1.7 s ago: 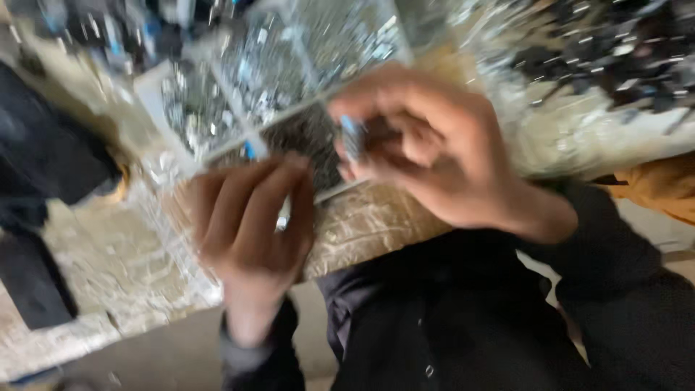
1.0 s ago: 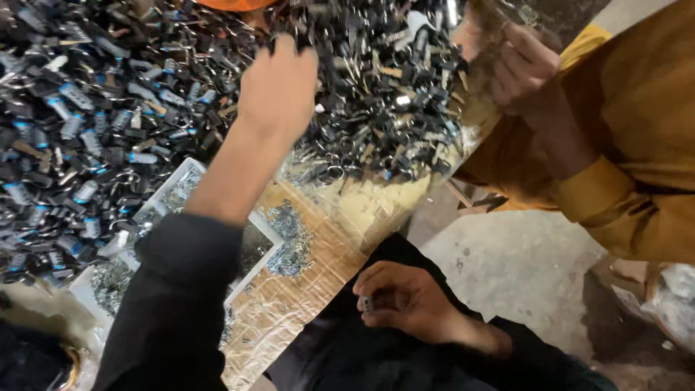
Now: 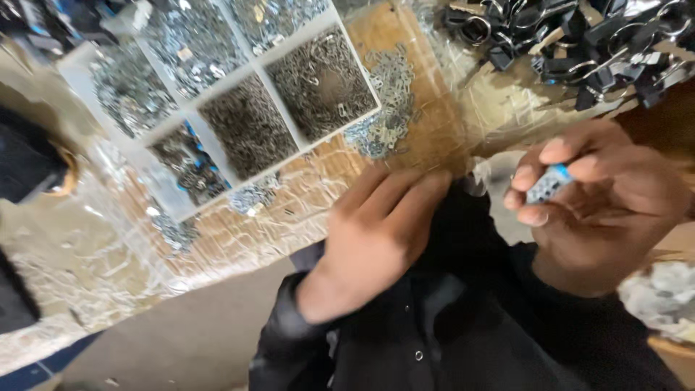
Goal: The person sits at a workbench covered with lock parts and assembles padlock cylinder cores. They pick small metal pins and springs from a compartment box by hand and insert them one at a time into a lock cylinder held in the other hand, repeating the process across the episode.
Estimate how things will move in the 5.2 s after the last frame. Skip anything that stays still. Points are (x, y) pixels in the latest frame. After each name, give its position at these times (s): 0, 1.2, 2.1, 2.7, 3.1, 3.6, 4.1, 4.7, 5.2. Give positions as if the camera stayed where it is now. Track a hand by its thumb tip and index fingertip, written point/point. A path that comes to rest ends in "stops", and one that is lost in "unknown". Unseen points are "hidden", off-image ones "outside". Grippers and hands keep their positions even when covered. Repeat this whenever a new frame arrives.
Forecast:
grey lock cylinder with blue cap: (548, 185) (369, 265) (367, 286) (423, 248) (412, 250) (381, 252) (347, 268) (368, 262) (364, 264)
left hand: (417, 208)/(427, 185) (314, 255)/(308, 239) (366, 284)/(350, 271) (369, 229)/(350, 194) (370, 230)/(356, 204) (354, 261)/(347, 255) (343, 289)/(332, 270) (312, 255)/(313, 244) (356, 287)/(352, 275)
right hand: (509, 200)/(549, 154) (372, 280)/(359, 247) (383, 298)/(368, 273) (423, 265)/(418, 228) (417, 271)/(410, 235) (389, 271)/(382, 235) (363, 289)/(348, 262) (375, 281)/(364, 246) (376, 289)/(358, 252)

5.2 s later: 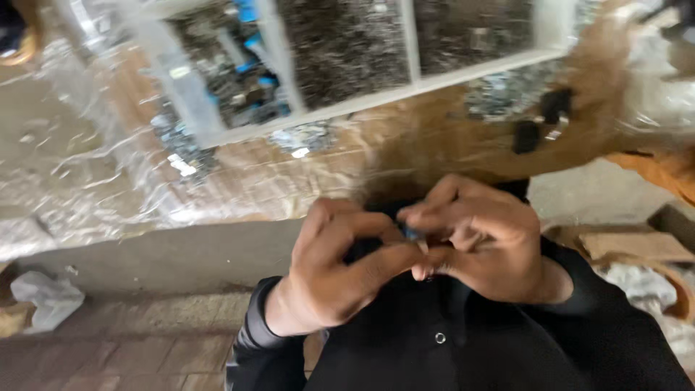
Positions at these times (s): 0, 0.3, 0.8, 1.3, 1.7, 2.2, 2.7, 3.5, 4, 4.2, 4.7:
grey lock cylinder with blue cap: (416, 237) (391, 249) (396, 254) (415, 239) (471, 234) (441, 231) (393, 268) (453, 250) (413, 231) (416, 231) (560, 186)
left hand: (400, 261)/(409, 251) (316, 203)/(266, 173) (307, 217)/(296, 203) (401, 243)/(402, 243) (425, 221)/(425, 192) (413, 255)/(416, 249) (391, 281)/(374, 246) (359, 226)/(365, 210) (402, 246)/(402, 245) (389, 263)/(406, 247) (486, 157)/(508, 111)
right hand: (422, 267)/(414, 223) (397, 270)/(384, 226) (400, 269)/(394, 234) (417, 261)/(416, 220) (472, 263)/(476, 219) (444, 252)/(449, 210) (408, 289)/(394, 249) (449, 270)/(450, 228) (415, 250)/(417, 207) (417, 257)/(416, 214) (561, 201)/(557, 177)

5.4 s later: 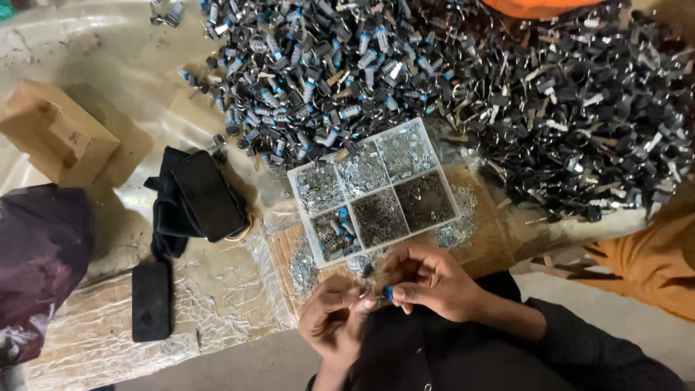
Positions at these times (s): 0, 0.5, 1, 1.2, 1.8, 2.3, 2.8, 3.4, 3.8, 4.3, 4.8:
grey lock cylinder with blue cap: (389, 293) (445, 302) hidden hidden hidden hidden hidden hidden hidden hidden hidden
pair of black-headed keys on a ring: (366, 285) (418, 286) hidden hidden hidden hidden hidden hidden hidden hidden hidden
grey lock cylinder with blue cap: hidden hidden hidden (317, 252) (374, 255) (416, 223) (414, 208) (406, 214) (404, 218) (398, 224) (402, 215)
left hand: (369, 300)/(355, 301) (423, 303)/(419, 305) (341, 198)/(326, 181) (333, 228)/(326, 220) (345, 259)/(348, 246) (375, 216)/(373, 214) (385, 222)/(382, 218) (383, 215)/(379, 209) (393, 226)/(388, 216) (389, 226)/(375, 226) (389, 222)/(388, 214)
right hand: (398, 293)/(392, 277) (456, 294)/(459, 284) (443, 307)/(430, 270) (434, 278)/(426, 257) (390, 250)/(372, 227) (429, 227)/(415, 208) (414, 215)/(411, 196) (405, 228)/(407, 203) (402, 235)/(406, 207) (400, 230)/(398, 216) (403, 226)/(408, 203)

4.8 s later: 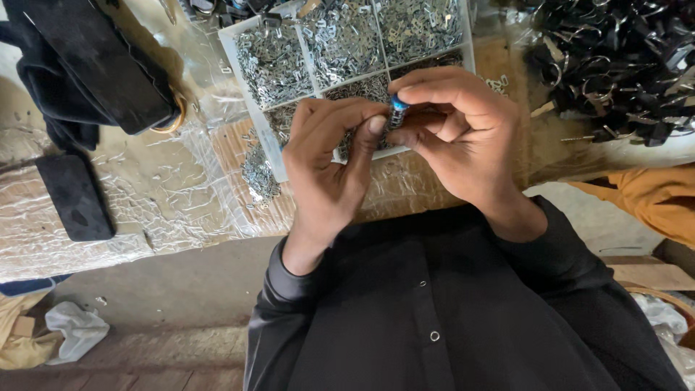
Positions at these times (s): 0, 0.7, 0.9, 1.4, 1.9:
left hand: (376, 123)/(375, 111) (373, 111)/(366, 105) (361, 118)/(356, 98) (372, 123)/(367, 119) (375, 114)/(368, 105)
right hand: (396, 128)/(408, 95) (394, 126)/(403, 82) (395, 123)/(401, 83) (392, 126)/(388, 105) (394, 123)/(399, 83)

